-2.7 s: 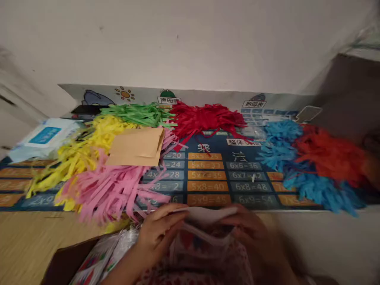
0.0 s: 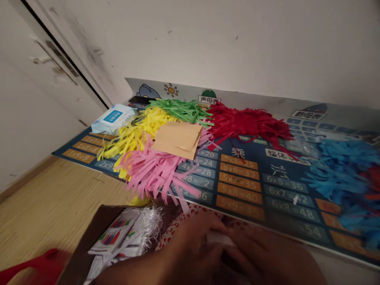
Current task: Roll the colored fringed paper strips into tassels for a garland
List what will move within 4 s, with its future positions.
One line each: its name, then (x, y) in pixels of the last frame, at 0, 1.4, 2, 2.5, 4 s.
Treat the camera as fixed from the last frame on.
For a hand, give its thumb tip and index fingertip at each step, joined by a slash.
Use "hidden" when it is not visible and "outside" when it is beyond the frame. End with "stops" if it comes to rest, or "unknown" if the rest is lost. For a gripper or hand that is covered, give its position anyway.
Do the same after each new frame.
clear plastic bag with white top strip: (218, 244) (233, 251) (262, 280) (254, 246) (253, 258)
left hand: (212, 248)/(228, 238) (230, 244)/(216, 236) (234, 248)/(243, 224) (257, 250)/(260, 225) (276, 257)/(265, 245)
right hand: (233, 253)/(227, 239) (248, 245)/(238, 240) (257, 246)/(256, 243) (246, 250)/(253, 229) (239, 253)/(237, 236)

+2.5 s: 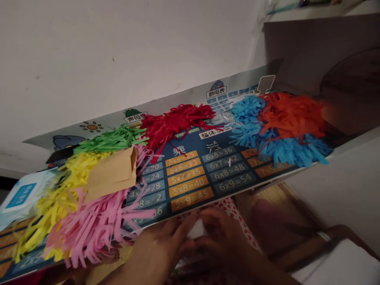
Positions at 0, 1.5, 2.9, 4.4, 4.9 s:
clear plastic bag with white top strip: (196, 236) (195, 250) (191, 256) hidden hidden
stack of glossy tan sheets: (112, 173) (112, 173) (112, 173) (112, 173) (112, 183)
left hand: (191, 241)/(196, 213) (193, 240)/(193, 232) (184, 248)/(186, 241) unknown
right hand: (196, 243)/(195, 219) (193, 249)/(189, 234) (197, 242)/(187, 241) unknown

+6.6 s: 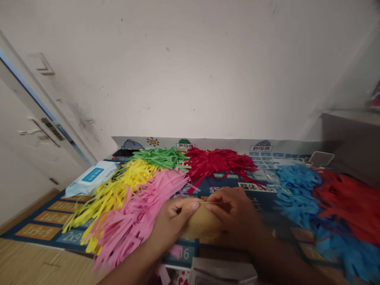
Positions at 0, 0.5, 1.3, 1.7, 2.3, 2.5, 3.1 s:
clear plastic bag with white top strip: (223, 272) (223, 272) outside outside outside outside outside
stack of glossy tan sheets: (202, 222) (204, 224) (189, 208) stops
left hand: (199, 203)/(204, 208) (198, 206)/(202, 207) outside/(234, 269) outside outside outside outside
right hand: (207, 200)/(207, 206) (212, 212)/(202, 208) outside/(257, 245) outside outside unknown

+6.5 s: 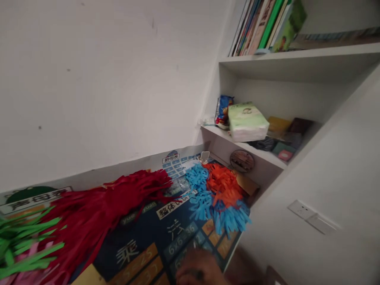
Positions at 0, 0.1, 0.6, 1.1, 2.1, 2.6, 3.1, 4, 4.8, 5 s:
orange fringed paper sheet: (223, 184) (223, 184) (223, 184) (207, 183) (171, 228) (154, 237) (120, 282) (164, 273) (166, 280) (165, 275)
right hand: (177, 280)/(174, 282) (204, 227)/(202, 231) (238, 186)/(238, 192) (214, 176)/(214, 178) (174, 210)/(168, 212) outside/(116, 268) (174, 241)/(153, 244) (178, 251)/(181, 259) (177, 251)/(180, 255) (177, 251)/(179, 254)

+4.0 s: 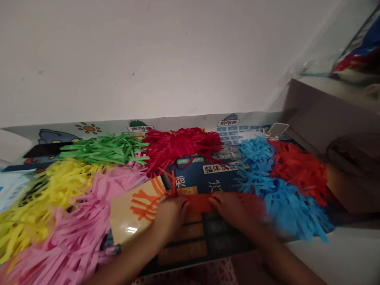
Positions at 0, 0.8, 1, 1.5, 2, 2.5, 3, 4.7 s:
orange fringed paper sheet: (199, 203) (197, 200) (199, 200) (200, 200) (202, 198) (201, 194) stops
left hand: (186, 203)/(186, 207) (186, 197)/(183, 203) (186, 197)/(182, 200) (193, 211)/(192, 208) (186, 203)/(191, 202) (187, 193)/(182, 200) (187, 198)/(189, 198) unknown
right hand: (212, 199)/(212, 205) (211, 198)/(213, 202) (210, 197)/(212, 201) (213, 211)/(204, 205) (210, 205)/(207, 200) (210, 194)/(213, 197) (208, 199)/(209, 199) (206, 193)/(207, 195)

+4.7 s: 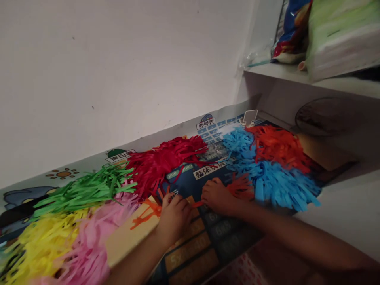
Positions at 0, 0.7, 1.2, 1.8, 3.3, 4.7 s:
orange fringed paper sheet: (197, 203) (193, 203) (196, 207) (197, 204) (179, 241) (194, 258)
right hand: (203, 200)/(206, 202) (199, 204)/(199, 203) (206, 202)/(209, 204) (203, 203)/(205, 204) (205, 158)/(205, 160) (200, 241)/(198, 248)

